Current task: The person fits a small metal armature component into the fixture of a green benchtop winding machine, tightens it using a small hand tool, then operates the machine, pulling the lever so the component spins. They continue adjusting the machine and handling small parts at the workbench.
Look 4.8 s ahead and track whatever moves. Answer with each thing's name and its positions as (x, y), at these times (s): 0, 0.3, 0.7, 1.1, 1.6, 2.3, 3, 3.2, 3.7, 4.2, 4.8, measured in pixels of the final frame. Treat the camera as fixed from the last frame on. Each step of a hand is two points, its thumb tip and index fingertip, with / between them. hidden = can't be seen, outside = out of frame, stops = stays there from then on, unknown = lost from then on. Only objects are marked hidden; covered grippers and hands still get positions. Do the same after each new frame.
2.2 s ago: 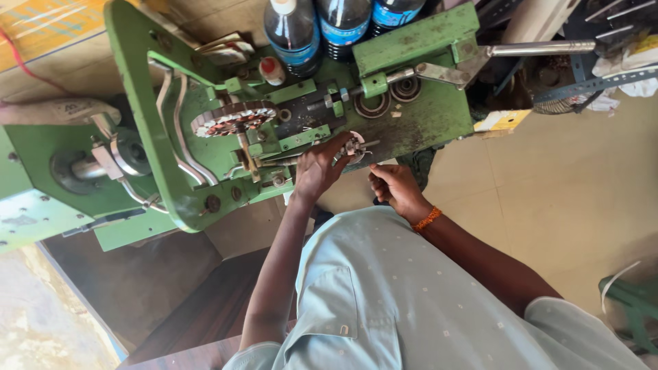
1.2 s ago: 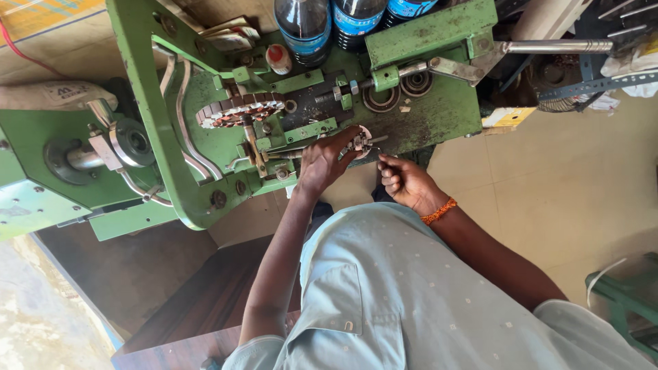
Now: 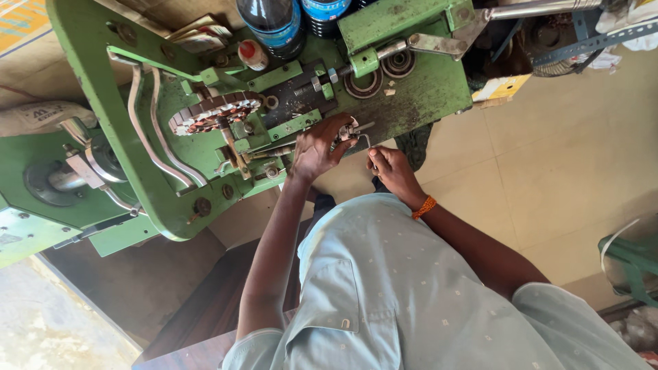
L-shaped Allen key: (367, 139) (361, 138) (368, 111) (377, 78) (389, 91) (389, 91) hidden hidden hidden hidden hidden
left hand: (354, 141)/(350, 120) (350, 136)/(343, 116) (328, 126)/(329, 115) (349, 128)/(342, 109) (348, 140)/(333, 109) (345, 136)/(334, 119) (349, 140)/(340, 115) stops
right hand: (372, 151)/(369, 165) (361, 147)/(367, 154) (382, 115)/(376, 115) (390, 92)/(395, 88) (355, 126)/(355, 134) (360, 126)/(356, 134) (352, 113)/(347, 109) (350, 120)/(351, 123) (352, 121)/(348, 117) (358, 118)/(354, 111) (400, 82)/(381, 80)

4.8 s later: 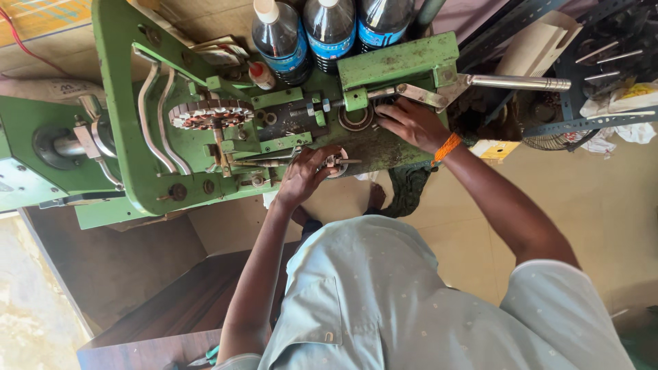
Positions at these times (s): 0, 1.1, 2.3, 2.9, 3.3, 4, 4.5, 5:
metal fixture with round base and cross rod: (333, 161) (332, 167) (334, 162) (327, 156) (332, 154) (327, 147) (332, 148) (331, 152)
L-shaped Allen key: hidden (358, 163) (358, 153) (360, 146) (362, 141) (402, 127) stops
left hand: (335, 171)/(336, 147) (336, 182)/(342, 157) (331, 162)/(334, 152) (324, 154)/(323, 142) (332, 150)/(328, 143) (330, 144)/(318, 141) stops
right hand: (394, 126)/(377, 121) (375, 159)/(372, 165) (372, 153)/(370, 148) (342, 153)/(342, 148) (370, 146)/(370, 140) (329, 165)/(336, 158) (380, 147)/(389, 142) (375, 136)/(379, 136)

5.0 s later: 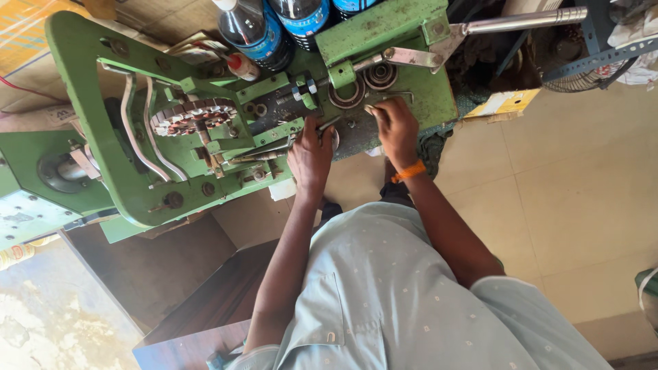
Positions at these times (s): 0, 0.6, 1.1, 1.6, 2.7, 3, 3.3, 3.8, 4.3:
metal fixture with round base and cross rod: (330, 132) (322, 140) (324, 140) (324, 138) (329, 139) (331, 148) stops
left hand: (329, 126)/(316, 121) (331, 174)/(327, 170) (324, 164)/(319, 137) (320, 148)/(319, 134) (332, 158)/(324, 136) (332, 160)/(328, 145) (332, 162)/(327, 145) (333, 163)/(329, 147) (338, 157)/(328, 144)
right hand: (374, 108)/(379, 107) (342, 178)/(338, 173) (342, 157)/(348, 153) (335, 148)/(341, 145) (356, 122)/(355, 112) (380, 110)/(374, 91) (367, 116)/(357, 106) (377, 117)/(370, 101) (413, 100)/(417, 92)

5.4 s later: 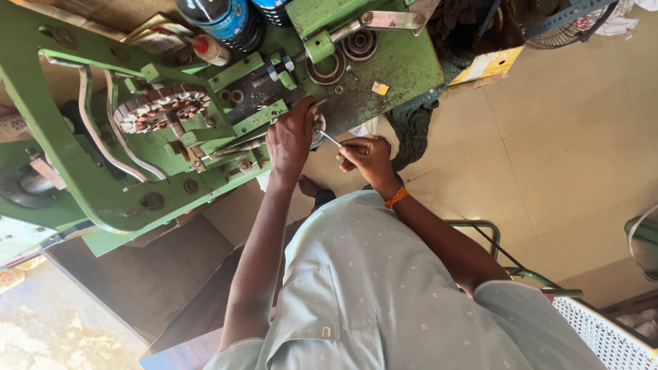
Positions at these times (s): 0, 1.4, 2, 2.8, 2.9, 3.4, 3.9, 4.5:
L-shaped Allen key: (331, 140) (329, 134) (390, 55) stops
small dark screw: hidden hidden hidden (323, 140) (317, 143) (309, 143) (326, 143) (328, 145)
left hand: (314, 108)/(310, 101) (320, 127)/(307, 97) (321, 132)/(309, 117) (325, 145)/(318, 136) (315, 145)/(311, 137) (305, 145)/(304, 140) (324, 148)/(320, 142) (324, 149)/(321, 144)
right hand: (343, 149)/(340, 148) (337, 140)/(335, 137) (376, 77)/(375, 70) (331, 141)/(329, 135) (333, 125)/(333, 121) (362, 75)/(355, 62) (338, 130)/(331, 123) (332, 139)/(325, 135)

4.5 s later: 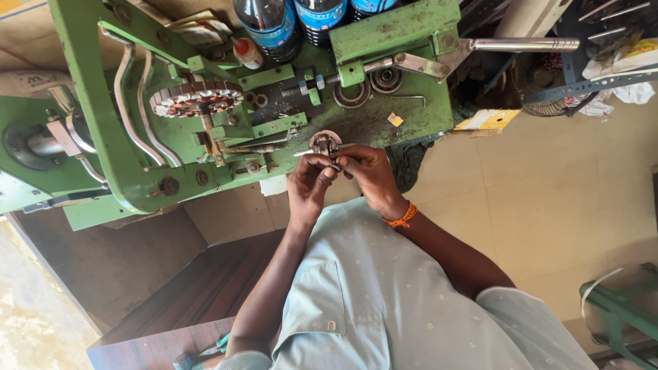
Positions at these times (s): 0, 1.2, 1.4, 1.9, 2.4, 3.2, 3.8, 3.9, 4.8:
small dark screw: (336, 165) (334, 178) (350, 175) (337, 141) (335, 142) (342, 140) hidden hidden hidden
left hand: (332, 168)/(329, 163) (330, 183)/(325, 176) (347, 179)/(346, 171) (327, 162)/(320, 136) (334, 164)/(327, 138) (340, 160)/(330, 137) stops
right hand: (341, 161)/(334, 156) (342, 182)/(338, 171) (357, 179)/(351, 173) (342, 142)/(338, 135) (341, 143)/(338, 139) (346, 140)/(346, 138) stops

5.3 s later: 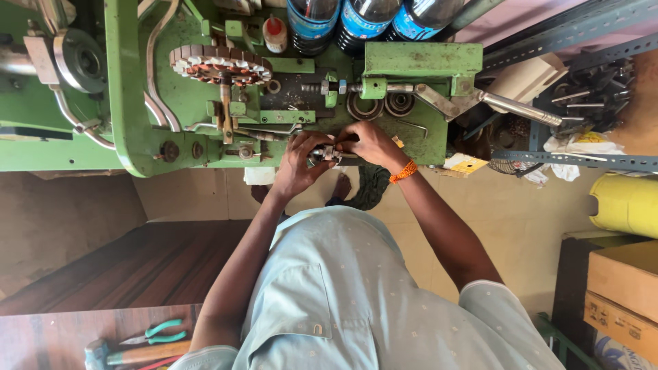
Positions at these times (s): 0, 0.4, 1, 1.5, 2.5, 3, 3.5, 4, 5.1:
L-shaped Allen key: (412, 124) (412, 124) (412, 124) (412, 124) (412, 124) (412, 124) (419, 131) (377, 159) (341, 159)
left hand: (332, 164)/(330, 140) (332, 166)/(329, 141) (332, 165)/(329, 141) (332, 165)/(329, 141) (332, 169)/(333, 146) (334, 168)/(334, 149) (332, 167)/(332, 146) (324, 171)/(325, 151) (319, 168)/(320, 149)
right hand: (340, 148)/(337, 144) (341, 145)/(338, 143) (339, 148)/(338, 144) (342, 148)/(339, 144) (344, 161)/(345, 155) (402, 138)/(395, 133) (421, 134)/(427, 132) (378, 165)/(382, 161) (354, 163)/(350, 161)

